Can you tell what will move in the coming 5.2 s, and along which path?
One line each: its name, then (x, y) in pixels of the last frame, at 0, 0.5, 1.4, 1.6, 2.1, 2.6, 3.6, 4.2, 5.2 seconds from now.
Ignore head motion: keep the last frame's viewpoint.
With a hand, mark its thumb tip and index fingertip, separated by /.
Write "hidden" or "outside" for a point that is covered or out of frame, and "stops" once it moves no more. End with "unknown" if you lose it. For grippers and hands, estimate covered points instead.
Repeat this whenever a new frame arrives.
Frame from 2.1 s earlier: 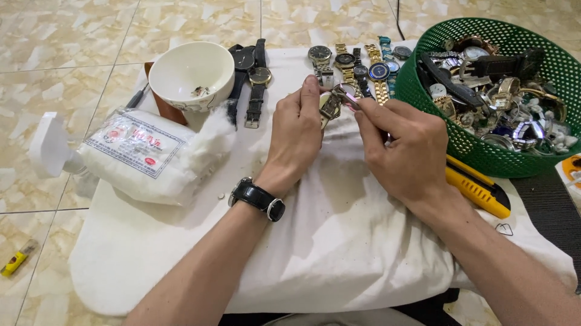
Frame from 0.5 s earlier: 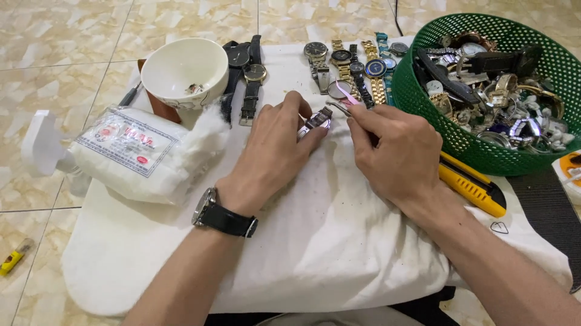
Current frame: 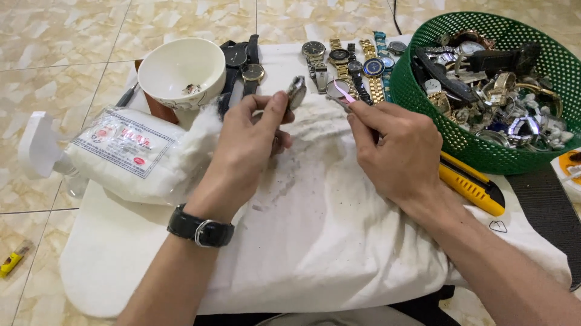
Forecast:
silver metal-band wristwatch: (294, 92) (284, 110) (320, 145) (320, 142) (320, 135) (323, 132) stops
curved metal tweezers: (343, 103) (348, 91) (346, 97) (344, 96) (339, 139) (334, 138) (339, 134) (344, 131) (336, 134)
left hand: (282, 96)/(287, 109) (279, 102)/(272, 115) (320, 152)/(309, 140) (325, 147)/(309, 141) (326, 143)/(311, 134) (321, 144)/(310, 134) (321, 136)/(313, 126) (325, 137)/(318, 126) (326, 138)/(317, 125)
right hand: (353, 114)/(349, 102) (353, 103)/(338, 106) (347, 108)/(336, 102) (351, 108)/(350, 93) (351, 148)/(346, 138) (348, 149)/(341, 139) (351, 146)/(346, 135) (353, 140)/(349, 126) (347, 143)/(343, 132)

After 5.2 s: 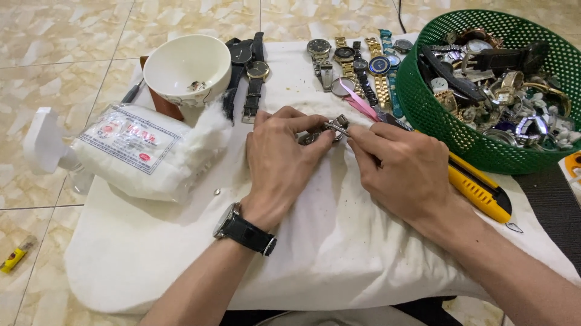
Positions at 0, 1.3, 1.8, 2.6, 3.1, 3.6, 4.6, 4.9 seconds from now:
left hand: (331, 135)/(322, 122) (331, 134)/(324, 123) (330, 134)/(323, 123) (331, 134)/(323, 122) (332, 135)/(322, 120) (332, 135)/(322, 121) (329, 131)/(328, 118) (326, 123)/(324, 116)

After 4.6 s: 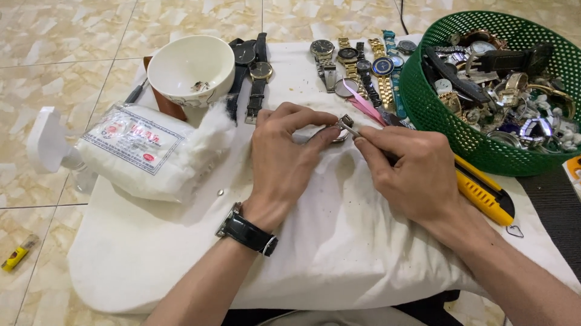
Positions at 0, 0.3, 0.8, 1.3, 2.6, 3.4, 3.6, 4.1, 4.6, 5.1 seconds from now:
silver metal-band wristwatch: (340, 129) (339, 131) (307, 148) stops
curved metal tweezers: (351, 131) (351, 129) (362, 114) hidden hidden (285, 105) (306, 114) (319, 115) (294, 102) (298, 101)
left hand: (333, 134)/(332, 120) (330, 125)/(328, 118) (331, 96)/(329, 100) (481, 98)/(483, 94) (219, 144)/(211, 135) (275, 125)/(252, 80) (293, 107)/(291, 92) (300, 103)/(289, 103) (267, 88)/(270, 106) (265, 88)/(266, 93)
right hand: (360, 143)/(358, 128) (361, 139)/(360, 126) (370, 127)/(369, 119) (358, 150)/(375, 122) (277, 96)/(274, 101) (302, 116)/(296, 116) (319, 124)/(313, 122) (335, 119)/(329, 145) (306, 112)/(306, 120) (311, 110)/(312, 120)

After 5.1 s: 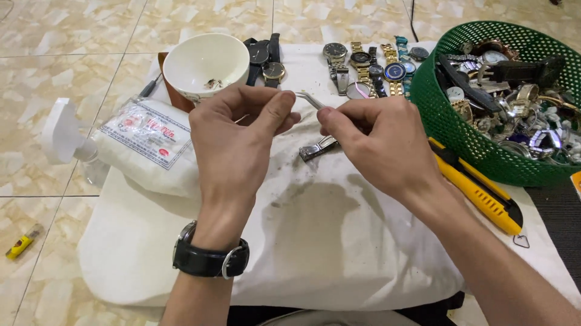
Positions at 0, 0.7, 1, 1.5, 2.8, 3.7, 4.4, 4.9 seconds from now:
curved metal tweezers: (313, 102) (291, 100) (278, 92) (200, 94) (96, 125) (94, 93) (91, 96) (91, 97)
clear spray bottle with white trigger: (77, 144) (77, 144) (77, 144) (77, 144) (77, 144) (99, 161) (95, 161) (91, 163)
left hand: (284, 89)/(284, 94) (228, 75)/(240, 87) (241, 90)/(245, 97) (136, 83)/(163, 80) (69, 131)/(76, 117) (121, 154)/(97, 129) (117, 148)/(104, 131) (117, 147)/(105, 131)
right hand: (327, 112)/(326, 122) (303, 112)/(301, 125) (288, 105)/(289, 118) (210, 111)/(209, 111) (108, 131)/(121, 131) (115, 99)/(121, 103) (106, 99)/(117, 108) (106, 102)/(117, 110)

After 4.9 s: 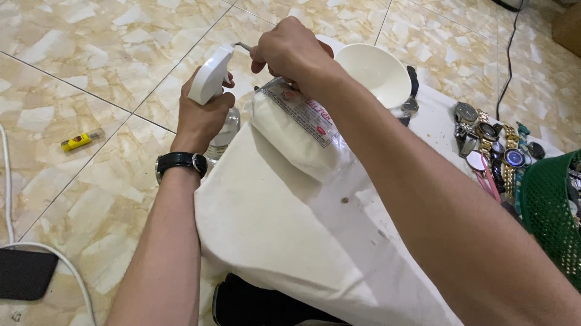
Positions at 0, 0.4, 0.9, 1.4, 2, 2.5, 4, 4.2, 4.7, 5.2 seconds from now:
silver metal-band wristwatch: (459, 194) (459, 194) (459, 194) (459, 194) (440, 189) (441, 181) stops
curved metal tweezers: (246, 47) (246, 46) (354, 37) (487, 171) (467, 210) (475, 199) (476, 206) (474, 207) (476, 205) (473, 200)
clear spray bottle with white trigger: (215, 105) (216, 105) (222, 91) stops
left hand: (231, 98)/(230, 79) (233, 101)/(229, 79) (162, 33)/(145, 10) (465, 215)/(467, 193) (433, 203)/(417, 194) (443, 203)/(421, 198) (448, 199)/(434, 190) (448, 199)/(435, 190) (449, 199)/(435, 192) (442, 201)/(429, 188)
right hand: (256, 58)/(257, 68) (258, 54)/(259, 66) (366, 58)/(354, 70) (501, 188)/(491, 182) (473, 228)/(468, 228) (483, 217)/(480, 214) (485, 220)/(479, 224) (483, 222)/(477, 222) (483, 218)/(479, 227) (482, 214)/(477, 219)

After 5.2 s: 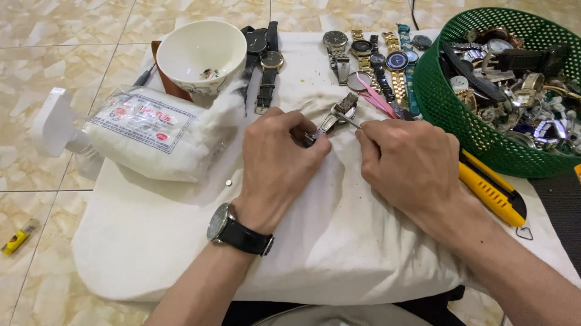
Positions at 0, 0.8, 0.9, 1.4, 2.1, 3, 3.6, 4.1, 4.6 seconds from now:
silver metal-band wristwatch: (335, 115) (335, 105) (335, 104) (335, 104) (331, 104) (312, 107) (308, 112) (312, 109) (319, 105)
curved metal tweezers: (350, 122) (340, 125) (342, 125) (345, 126) (345, 119) (352, 59) (331, 55) (323, 55) (339, 100)
left hand: (323, 138)/(310, 131) (325, 129)/(312, 123) (325, 126)/(312, 121) (325, 126)/(312, 123) (319, 128)/(306, 125) (304, 111)/(293, 107) (296, 135)/(287, 127) (305, 131)/(292, 119) (311, 132)/(297, 125)
right hand: (362, 133)/(365, 139) (354, 139)/(353, 141) (361, 134)/(352, 136) (357, 133)/(357, 136) (361, 132)/(359, 130) (355, 70)/(343, 71) (341, 70)/(332, 69) (331, 74)/(322, 73) (346, 109)/(343, 107)

